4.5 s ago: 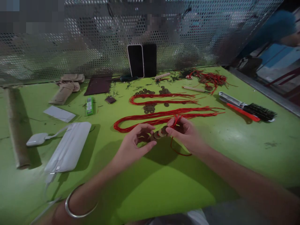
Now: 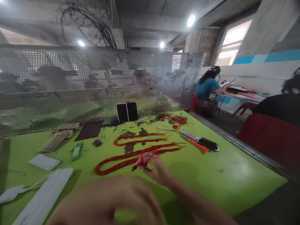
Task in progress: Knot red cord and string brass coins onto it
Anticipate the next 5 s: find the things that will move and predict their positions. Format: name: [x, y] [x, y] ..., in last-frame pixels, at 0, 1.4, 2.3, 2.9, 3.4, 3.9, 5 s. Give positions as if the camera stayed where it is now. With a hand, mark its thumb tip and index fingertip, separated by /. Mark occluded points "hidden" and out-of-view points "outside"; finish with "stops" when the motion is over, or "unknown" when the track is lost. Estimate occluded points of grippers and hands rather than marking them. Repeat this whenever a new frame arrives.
red cord strung with brass coins: [142, 162] [147, 153] [147, 157] [146, 158] [146, 159] stops
left hand: outside [147, 157]/[148, 162] [144, 160]/[146, 160] [145, 159]/[147, 159] [145, 159]/[148, 160] [147, 159]/[149, 162] [147, 161]/[149, 163]
right hand: [140, 168]/[137, 169] [149, 157]/[149, 152] [149, 154]/[148, 158] [148, 159]/[145, 158] [148, 159]/[145, 158] [149, 157]/[148, 156] [149, 156]/[147, 155]

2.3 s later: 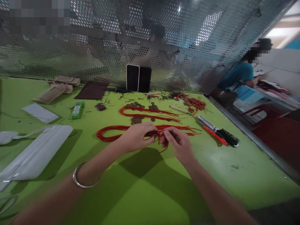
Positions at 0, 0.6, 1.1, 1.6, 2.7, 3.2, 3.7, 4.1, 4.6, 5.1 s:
red cord strung with brass coins: [159, 134] [158, 135] [158, 136] [159, 137] [160, 137] [159, 136] [153, 141] [152, 147] [153, 153] [153, 153]
left hand: [155, 136]/[155, 137] [156, 136]/[158, 136] [156, 136]/[158, 137] [158, 137]/[159, 139] [159, 138]/[160, 141] [158, 137]/[159, 141] [153, 142]/[150, 147] [152, 150]/[152, 150] [155, 156]/[153, 158] [157, 158]/[155, 159]
right hand: [165, 132]/[161, 136] [161, 137]/[159, 135] [161, 136]/[158, 135] [163, 135]/[161, 133] [164, 134]/[160, 132] [163, 135]/[159, 132] [156, 140]/[153, 139] [155, 145]/[153, 142] [157, 153]/[152, 151] [158, 154]/[153, 151]

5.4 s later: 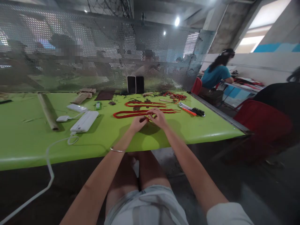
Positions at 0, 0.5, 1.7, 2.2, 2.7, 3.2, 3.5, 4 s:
left hand: [148, 120]/[147, 123] [147, 120]/[147, 123] [148, 120]/[147, 124] [147, 119]/[147, 121] [145, 116]/[145, 119] [142, 114]/[144, 116] [143, 114]/[144, 117] [145, 116]/[144, 117]
right hand: [149, 115]/[146, 114] [148, 117]/[145, 115] [148, 116]/[149, 111] [160, 106]/[159, 107] [145, 118]/[148, 121] [148, 122]/[150, 123] stops

